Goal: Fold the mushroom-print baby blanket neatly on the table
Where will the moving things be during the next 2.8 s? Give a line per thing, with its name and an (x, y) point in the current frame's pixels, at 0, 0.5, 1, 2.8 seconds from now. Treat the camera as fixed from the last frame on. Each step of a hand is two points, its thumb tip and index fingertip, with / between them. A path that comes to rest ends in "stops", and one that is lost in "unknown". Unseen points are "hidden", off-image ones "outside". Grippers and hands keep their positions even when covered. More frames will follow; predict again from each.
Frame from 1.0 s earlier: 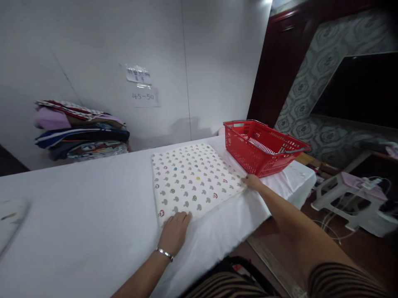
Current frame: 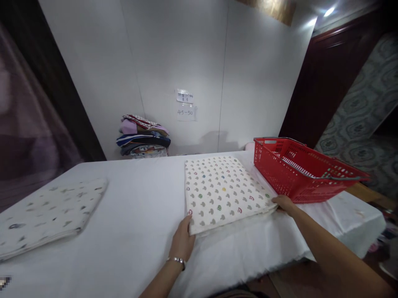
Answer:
cream mushroom-print baby blanket: (221, 188) (211, 192) (192, 206) (186, 211)
left hand: (189, 234)/(191, 215) (152, 219)/(158, 209) (129, 215)/(131, 210) unknown
right hand: (271, 199)/(271, 201) (259, 210)/(258, 210) (206, 257)/(197, 247) (246, 190)/(242, 182)

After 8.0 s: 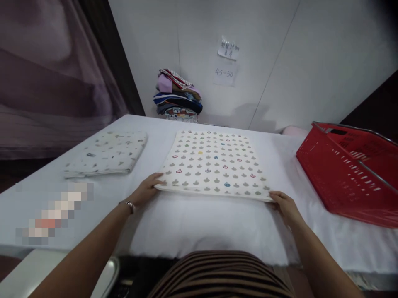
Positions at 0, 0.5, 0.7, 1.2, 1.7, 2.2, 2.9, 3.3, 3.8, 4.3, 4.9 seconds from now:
left hand: (161, 186)/(164, 184) (170, 197)/(179, 188) (192, 199)/(198, 193) (207, 192)/(209, 192) (208, 193)/(210, 192) (210, 194)/(210, 193) (214, 193)/(215, 193) (212, 191)/(213, 192) (212, 192)/(215, 193) stops
right hand: (271, 194)/(271, 193) (269, 196)/(266, 196) (263, 200)/(261, 195) (235, 195)/(231, 195) (235, 196)/(231, 195) (233, 195)/(230, 194) (235, 194)/(231, 194) (232, 195)/(228, 194) stops

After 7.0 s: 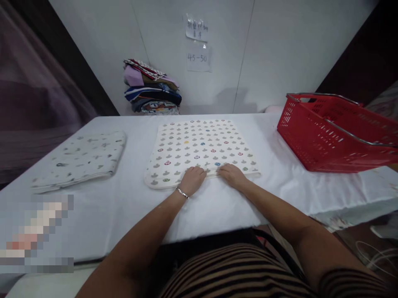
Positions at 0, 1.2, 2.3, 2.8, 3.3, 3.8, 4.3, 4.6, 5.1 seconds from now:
left hand: (204, 177)/(203, 179) (202, 178)/(206, 178) (200, 171)/(203, 171) (201, 175)/(205, 175) (203, 183)/(207, 182) (206, 184)/(207, 185) (207, 185)/(207, 184) (204, 185)/(204, 181) (188, 185)/(191, 184)
right hand: (221, 175)/(217, 176) (221, 177)/(216, 175) (244, 167)/(236, 161) (255, 170)/(245, 167) (247, 177)/(240, 172) (213, 164)/(211, 156) (204, 176)/(198, 170) (211, 187)/(205, 179) (208, 183)/(205, 181)

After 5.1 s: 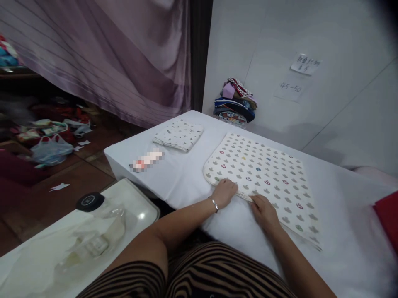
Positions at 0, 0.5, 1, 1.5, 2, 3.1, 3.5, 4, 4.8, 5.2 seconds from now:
left hand: (233, 191)/(235, 191) (205, 173)/(209, 176) (203, 176)/(210, 174) (216, 180)/(214, 184) (214, 184)/(214, 184) (213, 183)/(214, 182) (212, 179)/(215, 180) (214, 177)/(217, 176) (213, 176)/(216, 175) (208, 170)/(204, 173)
right hand: (252, 202)/(248, 198) (249, 205)/(244, 201) (249, 205)/(245, 200) (249, 206)/(245, 200) (249, 206)/(246, 200) (249, 205)/(246, 200) (251, 204)/(246, 199) (252, 203)/(247, 199) (218, 178)/(217, 179) (214, 183)/(215, 183)

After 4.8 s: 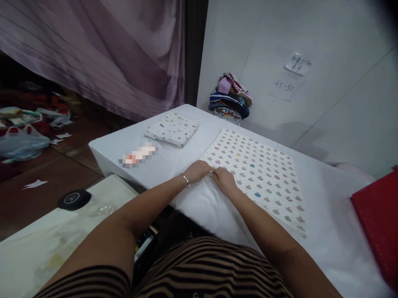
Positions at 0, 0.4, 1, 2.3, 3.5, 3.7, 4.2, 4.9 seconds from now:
left hand: (209, 172)/(211, 171) (204, 166)/(199, 169) (205, 172)/(202, 179) (203, 174)/(203, 178) (204, 172)/(204, 178) (203, 172)/(203, 177) (204, 172)/(204, 175) (203, 172)/(201, 172)

